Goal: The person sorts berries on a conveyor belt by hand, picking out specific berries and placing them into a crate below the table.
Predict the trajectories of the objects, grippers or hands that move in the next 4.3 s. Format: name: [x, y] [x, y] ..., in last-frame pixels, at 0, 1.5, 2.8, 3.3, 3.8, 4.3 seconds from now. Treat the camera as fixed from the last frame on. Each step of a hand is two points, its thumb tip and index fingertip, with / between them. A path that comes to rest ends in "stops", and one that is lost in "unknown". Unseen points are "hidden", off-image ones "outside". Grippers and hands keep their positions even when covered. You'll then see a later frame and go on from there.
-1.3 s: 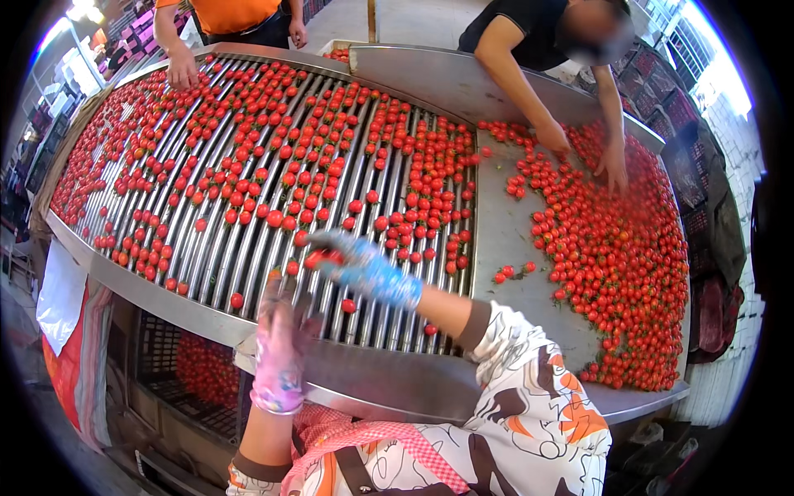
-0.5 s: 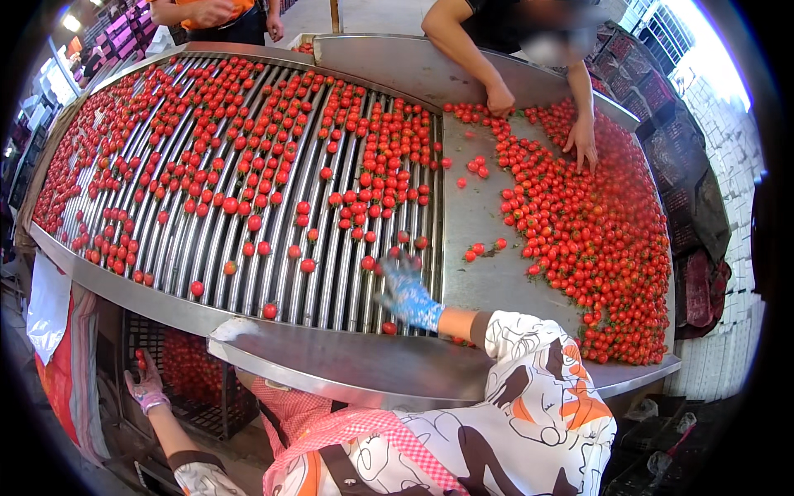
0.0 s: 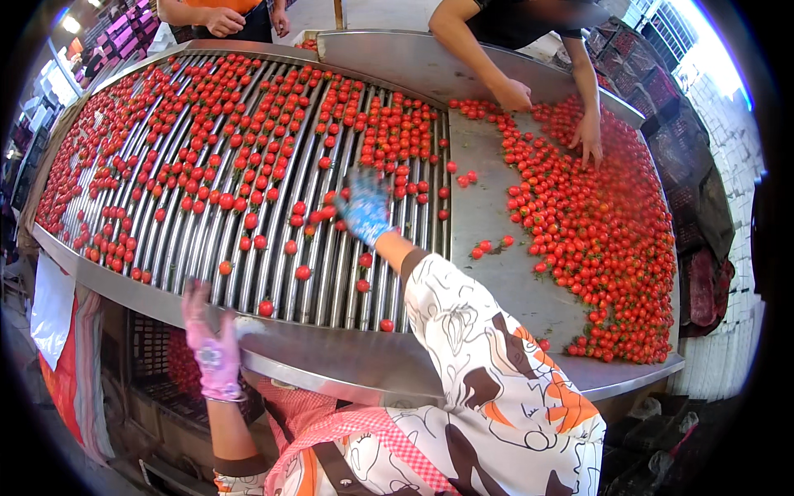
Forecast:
red cherry tomato: hidden hidden [412, 224] [364, 296] [221, 383] hidden
left hand: [225, 309]/[204, 284] [280, 308]/[272, 291] [351, 300]/[351, 283] [372, 306]/[368, 283] [207, 377]/[199, 370] [326, 306]/[316, 283]
right hand: [332, 198]/[355, 169] [420, 257]/[415, 246] [426, 220]/[420, 208] [369, 296]/[359, 294] [487, 305]/[482, 289] [481, 311]/[477, 290]

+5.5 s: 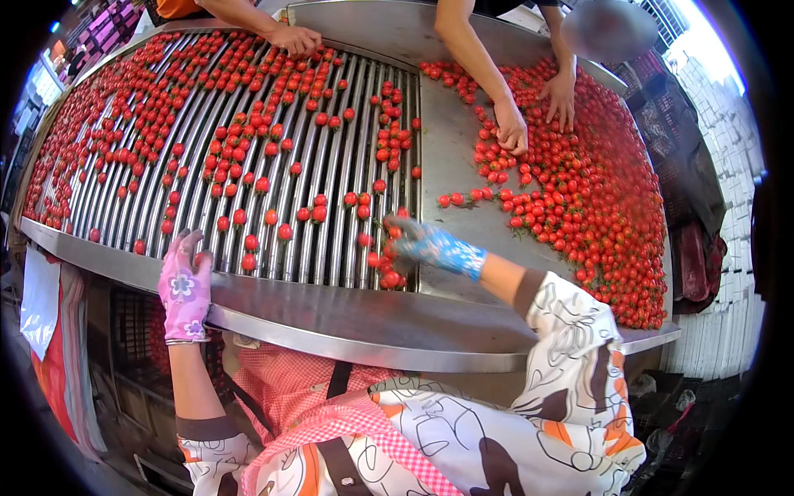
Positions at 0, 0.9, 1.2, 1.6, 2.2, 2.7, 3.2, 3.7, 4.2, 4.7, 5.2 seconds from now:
red cherry tomato: [395, 231] [266, 242] [240, 249] [254, 254] [266, 254] [274, 254] [283, 252] [293, 255] [300, 256] [308, 258] [321, 257]
left hand: [202, 257]/[195, 236] [275, 249]/[267, 219] [251, 251]/[242, 233] [263, 256]/[255, 235] [274, 257]/[266, 237] [283, 258]/[274, 240] [290, 257]/[282, 239] [300, 260]/[292, 242] [308, 261]/[301, 245] [313, 260]/[308, 244] [327, 262]/[321, 246]
right hand: [393, 251]/[388, 230] [292, 222]/[282, 235] [378, 236]/[377, 233] [383, 266]/[375, 262] [375, 256]/[373, 263] [391, 197]/[388, 188] [344, 209]/[349, 176] [500, 176]/[510, 159] [437, 226]/[451, 196] [461, 202]/[461, 182] [429, 181]/[435, 177]

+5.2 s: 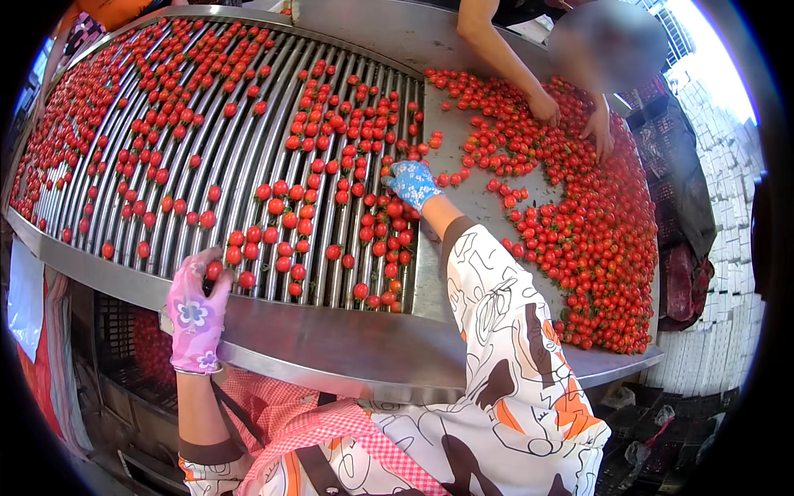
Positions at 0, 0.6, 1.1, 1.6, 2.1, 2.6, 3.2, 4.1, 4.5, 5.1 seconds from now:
red cherry tomato: [215, 270] [227, 271] [171, 326] [146, 353] hidden hidden hidden hidden hidden hidden
left hand: [222, 276]/[216, 257] [234, 274]/[227, 252] [249, 247]/[269, 240] [133, 351]/[137, 342] [111, 335]/[97, 318] [254, 284]/[247, 257] [282, 295]/[277, 271] [301, 277]/[290, 252] [243, 273]/[235, 261] [206, 284]/[176, 275]
right hand: [384, 181]/[393, 177] [399, 187]/[400, 178] [281, 303]/[263, 276] [374, 242]/[386, 207] [393, 146]/[410, 131] [371, 187]/[371, 165] [344, 81]/[352, 57] [288, 256]/[271, 231] [349, 272]/[332, 240] [473, 244]/[469, 232]

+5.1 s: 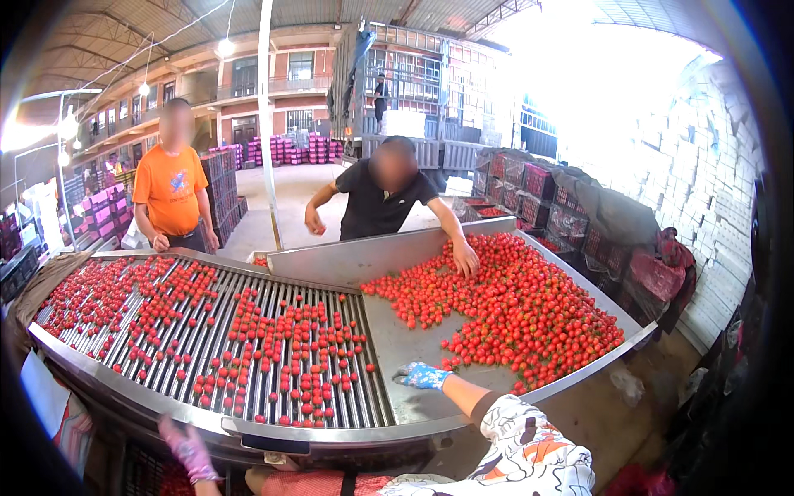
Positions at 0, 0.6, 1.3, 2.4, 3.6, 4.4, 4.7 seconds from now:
red cherry tomato: hidden hidden hidden hidden hidden [343, 354] [314, 400]
left hand: [186, 426]/[164, 413] [273, 404]/[263, 396] [268, 397]/[263, 398] [282, 409]/[275, 409] [292, 412]/[291, 409] [299, 403]/[295, 400] [300, 392]/[315, 389]
right hand: [396, 384]/[394, 379] [397, 385]/[402, 385] [403, 384]/[403, 379] [521, 376]/[528, 339] [366, 334]/[363, 324] [344, 358]/[340, 349] [322, 403]/[307, 390]

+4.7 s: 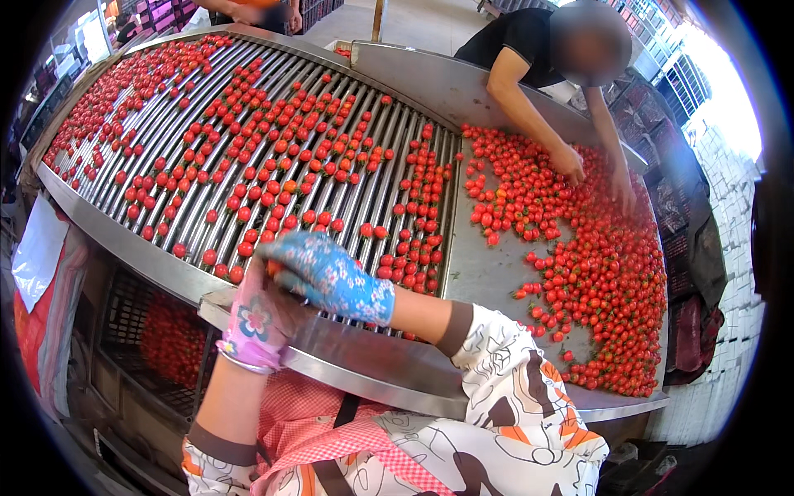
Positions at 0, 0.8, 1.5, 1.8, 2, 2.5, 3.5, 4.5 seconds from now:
red cherry tomato: [274, 268] [247, 295] [270, 293] [282, 292] [284, 293] [293, 295] [312, 300] [332, 308]
red cherry tomato: hidden hidden hidden hidden [339, 207] [313, 288] [319, 278] [340, 287]
left hand: [256, 248]/[289, 244] [264, 281]/[263, 269] [285, 278]/[282, 266] [293, 280]/[289, 264] [297, 280]/[292, 264] [317, 295]/[316, 270] [325, 285]/[318, 263] [347, 294]/[340, 273]
right hand: [283, 279]/[269, 245] [407, 218]/[416, 192] [357, 171]/[357, 160] [371, 180]/[369, 170] [340, 207]/[339, 192] [329, 305]/[322, 269] [463, 188]/[459, 188] [437, 237]/[432, 223]

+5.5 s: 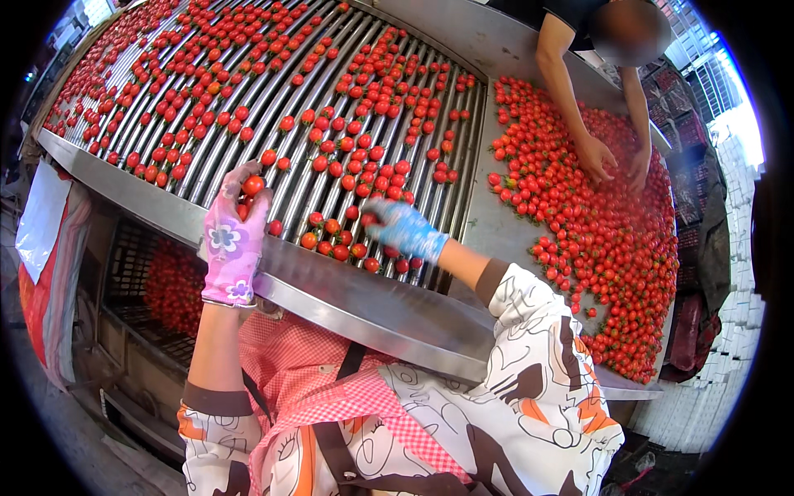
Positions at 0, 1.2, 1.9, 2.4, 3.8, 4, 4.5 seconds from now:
red cherry tomato: [242, 211] [131, 322] hidden hidden hidden hidden hidden
red cherry tomato: [253, 186] [133, 306] hidden hidden hidden hidden hidden
orange-red cherry tomato: hidden hidden [360, 167] [347, 205] hidden hidden hidden
left hand: [262, 191]/[253, 169] [114, 313]/[127, 297] [275, 221]/[256, 181] [359, 220]/[348, 191] [316, 244]/[319, 215] [313, 253]/[316, 227] [334, 253]/[336, 231]
right hand: [369, 227]/[366, 210] [403, 226]/[390, 199] [367, 156]/[353, 166] [369, 215]/[362, 187] [401, 76]/[397, 64] [383, 83]/[380, 69] [368, 65]/[360, 52]

